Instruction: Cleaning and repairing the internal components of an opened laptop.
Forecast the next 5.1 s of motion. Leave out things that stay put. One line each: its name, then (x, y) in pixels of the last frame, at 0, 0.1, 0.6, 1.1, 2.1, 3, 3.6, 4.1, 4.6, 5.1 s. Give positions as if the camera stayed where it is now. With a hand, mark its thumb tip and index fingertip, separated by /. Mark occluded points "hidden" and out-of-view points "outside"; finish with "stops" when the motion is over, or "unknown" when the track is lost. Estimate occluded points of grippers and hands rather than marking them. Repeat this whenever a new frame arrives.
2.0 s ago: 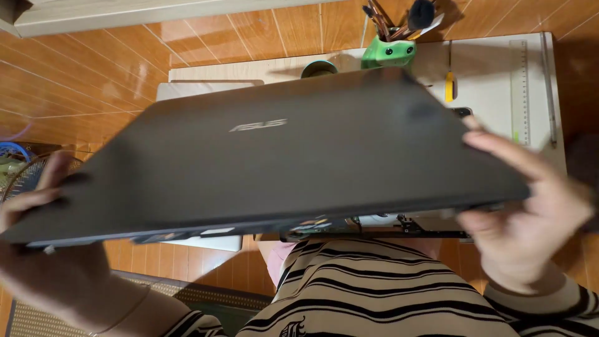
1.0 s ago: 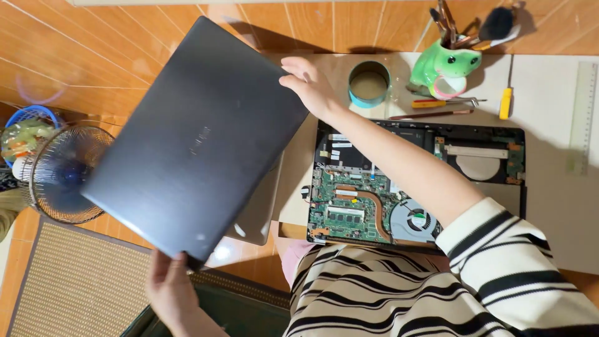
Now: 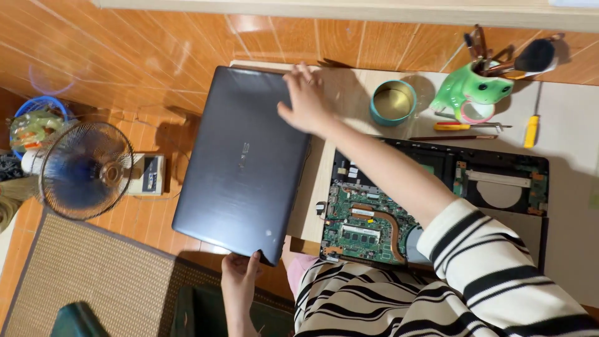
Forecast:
dark gray ASUS laptop lid: (243, 159) (246, 161) (266, 160) stops
opened laptop base with exposed motherboard: (426, 211) (426, 211) (426, 211) (435, 212) (444, 202) (452, 205) (459, 210) (461, 210) (472, 207) (597, 217)
left hand: (254, 253)/(242, 256) (247, 255)/(237, 260) (341, 206)/(335, 196) (337, 193)/(328, 174) (333, 205)/(326, 184) (327, 223)/(322, 205) (325, 227)/(321, 212) (321, 225)/(316, 213) (323, 226)/(307, 206) (383, 152)/(385, 130)
right hand: (281, 108)/(286, 81) (283, 137)/(285, 109) (516, 281)/(517, 260) (528, 269)/(551, 257) (537, 249)/(551, 236) (550, 260)/(560, 245) (547, 258)/(554, 246) (545, 251)/(551, 246) (543, 249)/(549, 245) (549, 186)/(558, 179)

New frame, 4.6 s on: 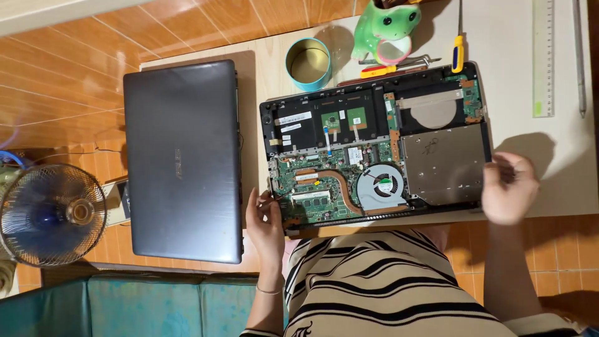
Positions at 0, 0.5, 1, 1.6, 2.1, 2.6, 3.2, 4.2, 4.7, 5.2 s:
opened laptop base with exposed motherboard: (376, 150) (393, 145) (393, 145) (393, 145) (388, 144) (395, 155) (407, 158) (401, 107) (377, 155) (377, 153)
yellow and blue handled screwdriver: (459, 48) (459, 48) (458, 44) (400, 180) (364, 85) (375, 98) (381, 75) (299, 198) (255, 211) (269, 218)
left hand: (273, 204)/(254, 188) (282, 117)/(275, 95) (319, 118)/(315, 106) (385, 163)/(401, 152) (345, 87)/(342, 72) (354, 100)/(354, 81) (377, 87)/(369, 83) (321, 202)/(324, 204) (264, 209)/(267, 213) (277, 217)/(282, 229)
right hand: (492, 164)/(497, 159) (480, 100)/(487, 90) (453, 52)/(463, 54) (406, 211)/(398, 203) (374, 218)/(350, 221) (365, 214)/(345, 219) (372, 214)/(354, 219) (465, 21)/(481, 41) (384, 89)/(414, 91) (362, 94)/(391, 91)

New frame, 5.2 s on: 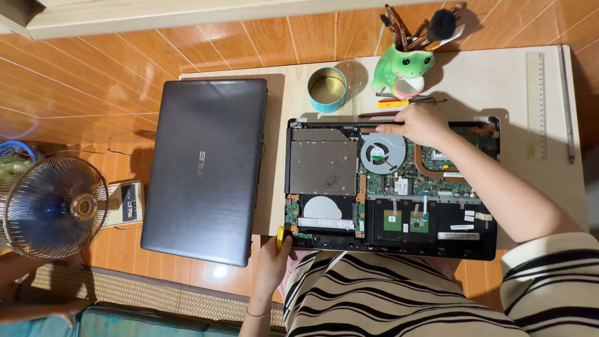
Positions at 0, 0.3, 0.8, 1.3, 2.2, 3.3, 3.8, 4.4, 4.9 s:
yellow and blue handled screwdriver: (281, 237) (279, 232) (280, 233) (290, 207) (281, 143) (284, 153) stops
large makeup brush with reddish-brown handle: (432, 33) (432, 33) (432, 33) (432, 33) (432, 33) (378, 184) (411, 137) (449, 132) (470, 140)
left hand: (289, 237)/(292, 250) (286, 234)/(282, 247) (286, 231)/(280, 244) (295, 208)/(284, 200) (278, 160)/(270, 144) (376, 189)/(386, 175) (422, 138)/(419, 135) (475, 131)/(463, 129) (487, 135)/(472, 138)
right hand: (379, 133)/(404, 134) (374, 129)/(394, 119) (381, 129)/(397, 113) (492, 194)/(527, 186) (454, 85)/(459, 76) (434, 177)/(424, 170) (422, 197)/(423, 189) stops

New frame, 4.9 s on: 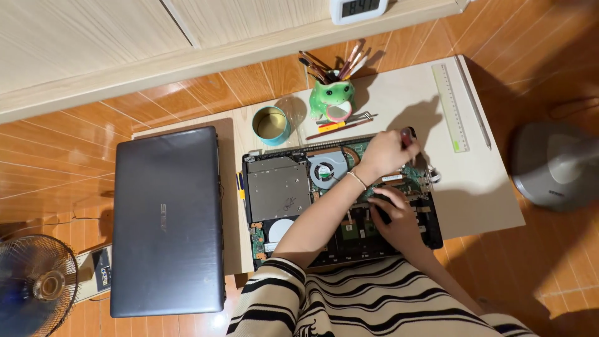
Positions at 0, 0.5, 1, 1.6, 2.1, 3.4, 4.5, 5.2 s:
large makeup brush with reddish-brown handle: (410, 144) (366, 136) (356, 143) (260, 173) (273, 183) (279, 199) (267, 247) (237, 182)
left hand: (416, 141)/(406, 145) (372, 136)/(365, 136) (358, 140)/(353, 140) (259, 164)/(256, 170) (265, 183)/(265, 183) (289, 203)/(287, 202) (277, 241)/(278, 243) (239, 178)/(236, 179)
right hand: (375, 209)/(373, 200) (420, 175)/(421, 164) (420, 178)/(421, 165) (421, 175)/(421, 163) (422, 173)/(422, 163) stops

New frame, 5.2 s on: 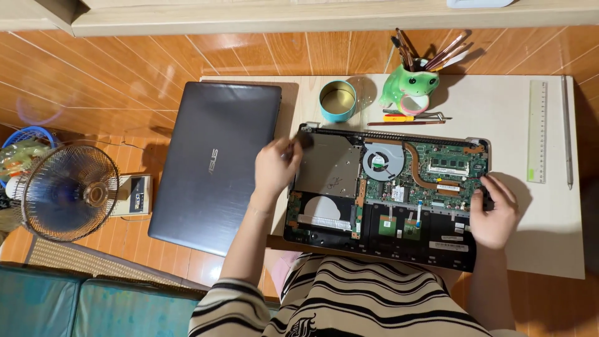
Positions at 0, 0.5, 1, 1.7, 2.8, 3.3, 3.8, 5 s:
large makeup brush with reddish-brown handle: (293, 148) (380, 179) (396, 166) (463, 185) (464, 145) (460, 157) (463, 236) (355, 168)
left hand: (297, 144)/(294, 144) (374, 172)/(376, 168) (410, 171)/(405, 172) (469, 185)/(469, 186) (473, 144)/(456, 148) (463, 166)/(455, 163) (474, 248)/(467, 246) (361, 167)/(361, 168)
right hand: (479, 191)/(483, 181) (479, 191)/(484, 180) (477, 194)/(483, 182) (490, 196)/(494, 187) (485, 194)/(489, 190) stops

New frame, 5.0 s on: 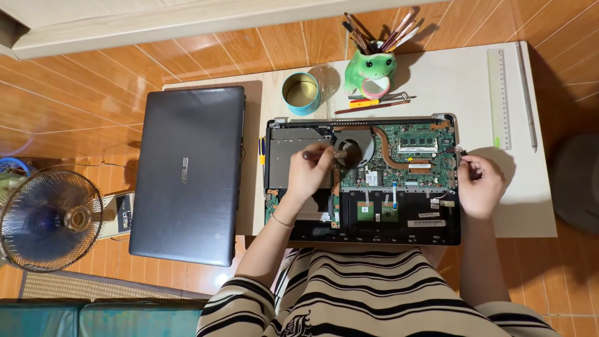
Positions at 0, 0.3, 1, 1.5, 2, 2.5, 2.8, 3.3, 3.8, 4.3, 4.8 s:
large makeup brush with reddish-brown handle: (328, 154) (343, 164) (325, 159) (319, 146) (342, 213) (351, 220) (325, 217) (334, 157) (313, 203) (317, 205) (314, 201)
left hand: (333, 153)/(334, 154) (342, 156)/(343, 160) (325, 151)/(325, 152) (318, 141)/(321, 143) (338, 216)/(344, 210) (317, 237)/(323, 216) (332, 218)/(341, 207) (345, 166)/(347, 153) (317, 206)/(328, 199) (320, 209)/(329, 202) (320, 202)/(328, 196)
right hand: (463, 163)/(464, 161) (463, 161)/(464, 160) (464, 159)/(465, 157) (463, 160)/(464, 158) (415, 186)/(415, 173) (377, 222)/(368, 217) (374, 212)/(370, 203) (388, 171)/(387, 159) (383, 161)/(378, 154) (382, 166)/(382, 160) (379, 162)/(382, 157)

